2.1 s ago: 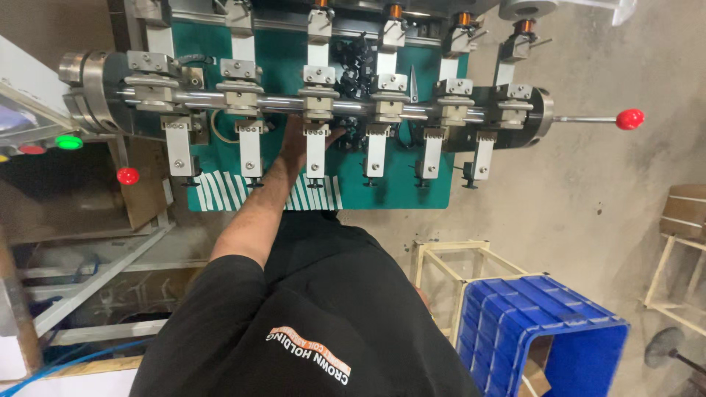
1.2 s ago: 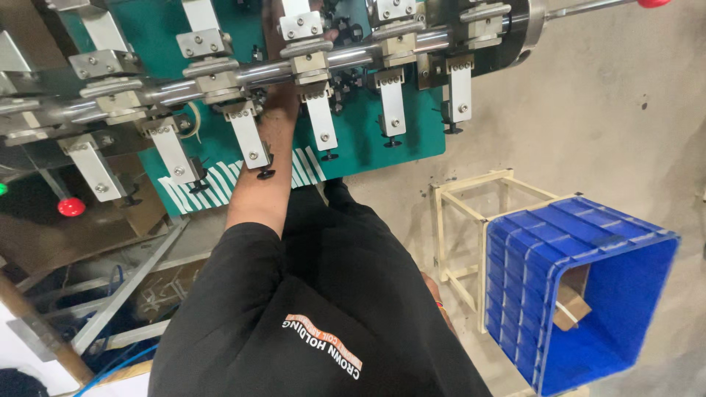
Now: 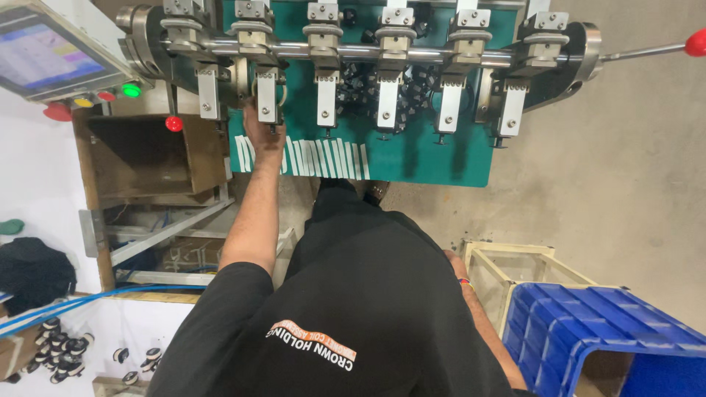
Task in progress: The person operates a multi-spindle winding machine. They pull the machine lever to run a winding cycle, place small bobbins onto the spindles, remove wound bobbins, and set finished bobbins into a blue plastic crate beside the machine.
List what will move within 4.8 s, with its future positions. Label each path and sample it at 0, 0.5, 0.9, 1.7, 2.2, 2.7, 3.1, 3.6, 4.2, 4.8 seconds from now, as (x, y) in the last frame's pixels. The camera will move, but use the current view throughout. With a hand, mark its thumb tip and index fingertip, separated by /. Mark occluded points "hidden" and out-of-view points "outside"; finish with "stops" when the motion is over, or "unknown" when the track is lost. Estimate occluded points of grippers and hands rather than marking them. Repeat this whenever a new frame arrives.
roll of white tape: hidden hidden (385, 199) (417, 207) (415, 202) (408, 214) (411, 201) (409, 204) (398, 202) (395, 207)
white tape strip: hidden hidden hidden (411, 189) (414, 176) (409, 166) stops
left hand: (278, 95)/(260, 72) (272, 104)/(269, 79) (378, 195)/(385, 190) (427, 178)/(422, 170) (425, 160)/(429, 143) (415, 212)/(408, 192) (420, 156)/(417, 147) (413, 186)/(403, 162) (412, 156)/(408, 142) (401, 174)/(393, 164)
right hand: (427, 250)/(429, 242) (440, 243)/(437, 235) (391, 207)/(395, 194) (411, 189)/(404, 204) (418, 173)/(408, 183) (390, 205)/(394, 198) (414, 176)/(399, 191) (392, 193)/(393, 193) (397, 172)/(385, 187) (388, 187)/(378, 199)

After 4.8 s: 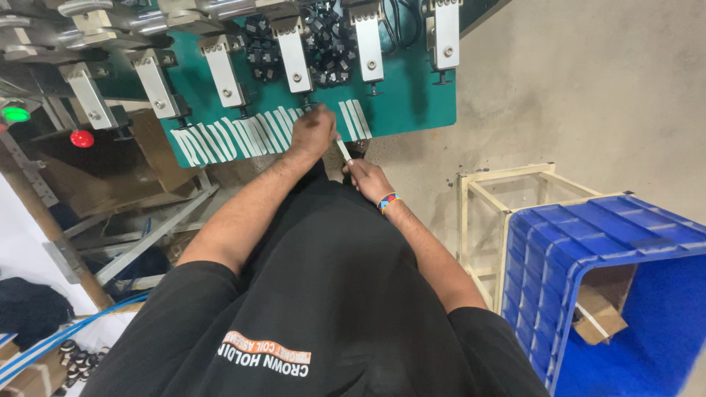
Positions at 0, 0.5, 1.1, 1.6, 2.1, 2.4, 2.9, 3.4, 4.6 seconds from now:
roll of white tape: (352, 168) (348, 156) (345, 166) (335, 159) (337, 163) (334, 154) (356, 140) hidden hidden
white tape strip: (342, 148) (339, 118) stops
white tape strip: hidden hidden (336, 135) (329, 116) stops
white tape strip: hidden hidden hidden hidden (327, 134) (320, 118) stops
left hand: (351, 130)/(338, 120) (350, 135)/(339, 97) (336, 99)/(335, 93) (337, 147)/(321, 111) (328, 95)/(325, 88) (331, 137)/(319, 104) (267, 193)/(260, 193) (279, 215)/(282, 210) (257, 168)/(259, 159)
right hand: (338, 149)/(333, 163) (334, 134)/(335, 148) (335, 139)/(326, 157) (312, 158)/(315, 149) (327, 138)/(319, 156) (317, 132)/(320, 152) (344, 155)/(346, 147) (292, 148)/(289, 139) (373, 173)/(374, 159)

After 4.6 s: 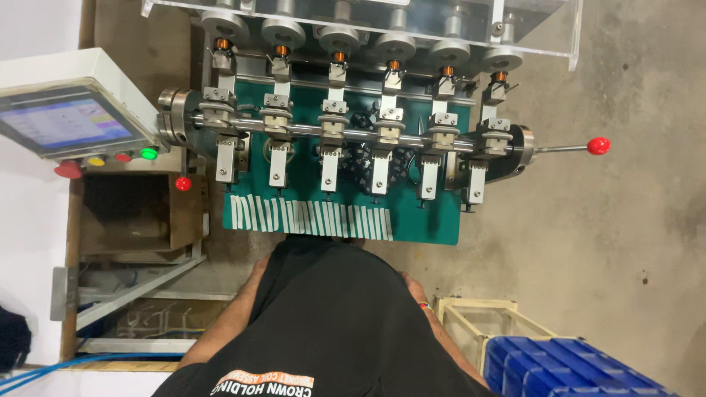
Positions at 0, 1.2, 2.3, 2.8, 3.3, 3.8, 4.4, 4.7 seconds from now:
left hand: (292, 249)/(292, 242) (253, 250)/(263, 234) (248, 240)/(255, 239) (252, 238)/(258, 243) stops
right hand: (388, 275)/(388, 265) (364, 249)/(370, 242) (354, 252)/(361, 245) stops

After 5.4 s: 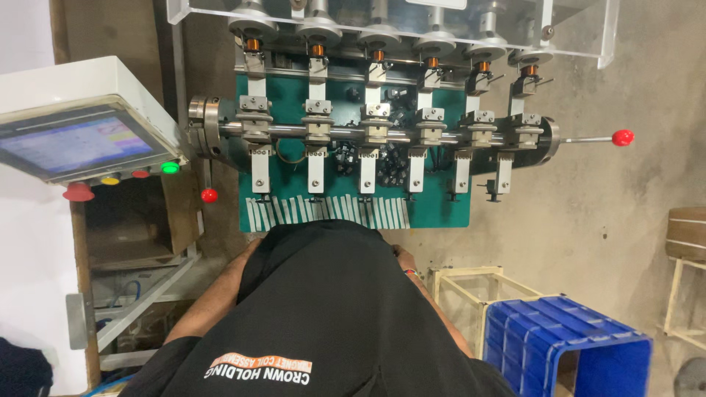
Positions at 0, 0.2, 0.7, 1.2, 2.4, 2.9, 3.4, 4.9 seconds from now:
left hand: (282, 242)/(283, 247) (287, 245)/(288, 250) (300, 243)/(291, 245) (403, 241)/(401, 246) (407, 240)/(404, 251) (392, 232)/(392, 245) (315, 238)/(296, 258) (307, 239)/(300, 235)
right hand: (384, 247)/(385, 242) (384, 244)/(387, 237) (401, 237)/(401, 233) (410, 232)/(403, 209) (412, 241)/(398, 211) (401, 235)/(391, 206) (518, 360)/(534, 382) (449, 248)/(442, 227)

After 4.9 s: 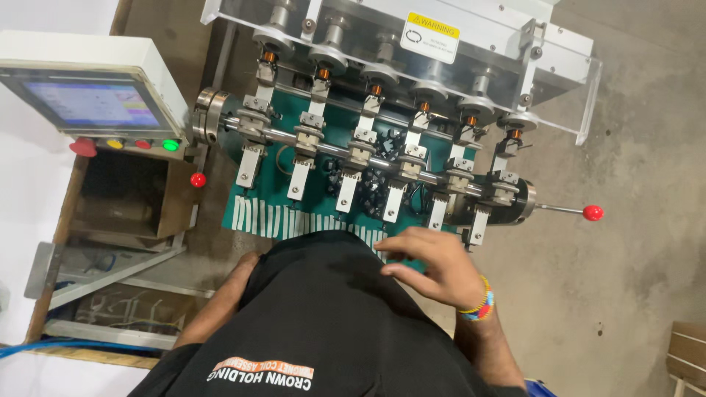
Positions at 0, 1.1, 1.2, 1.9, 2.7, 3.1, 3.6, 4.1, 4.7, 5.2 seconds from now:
short locking lever with red knob: (197, 180) (197, 180) (197, 180) (197, 180) (197, 180) (205, 162) (201, 165) (200, 163) (207, 176) (200, 179)
left hand: (281, 250)/(277, 246) (289, 255)/(289, 251) (290, 254)/(289, 251) (288, 252)/(288, 254) (173, 163)/(194, 172) (206, 131)/(227, 154) (202, 138)/(218, 160) (203, 137)/(216, 152) (153, 131)/(195, 128) (157, 136)/(190, 147)
right hand: (391, 274)/(389, 251) (380, 275)/(380, 268) (380, 275)/(380, 269) (380, 273)/(380, 270) (587, 215)/(550, 207) (566, 185)/(571, 195) (579, 191)/(570, 199) (579, 200)/(569, 198) (511, 212)/(496, 217) (500, 198)/(500, 192)

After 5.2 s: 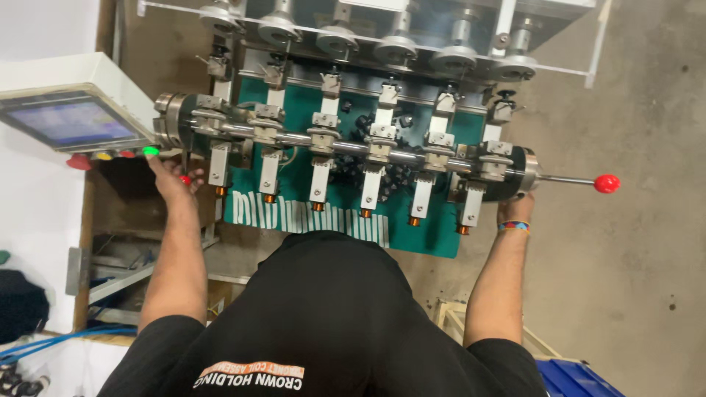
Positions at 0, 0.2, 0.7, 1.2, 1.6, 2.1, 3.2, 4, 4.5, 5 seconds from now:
black-handled scissors: hidden hidden (440, 179) (439, 194) (383, 228) (356, 219) (322, 223) (335, 234) (468, 260) (602, 168)
left hand: (138, 143)/(178, 149) (166, 179)/(213, 176) (286, 242)/(284, 239) (290, 248)/(287, 252) (272, 234)/(278, 235) (269, 237)/(262, 235) (255, 233)/(257, 237) (263, 233)/(265, 243) (325, 248)/(326, 250) (484, 170)/(477, 165)
right hand: (511, 168)/(511, 161) (500, 201)/(498, 197) (416, 178)/(433, 165) (423, 186)/(433, 179) (378, 227)/(393, 217) (355, 225)/(368, 214) (324, 231)/(336, 221) (335, 242)/(344, 228) (466, 279)/(463, 250) (579, 192)/(600, 147)

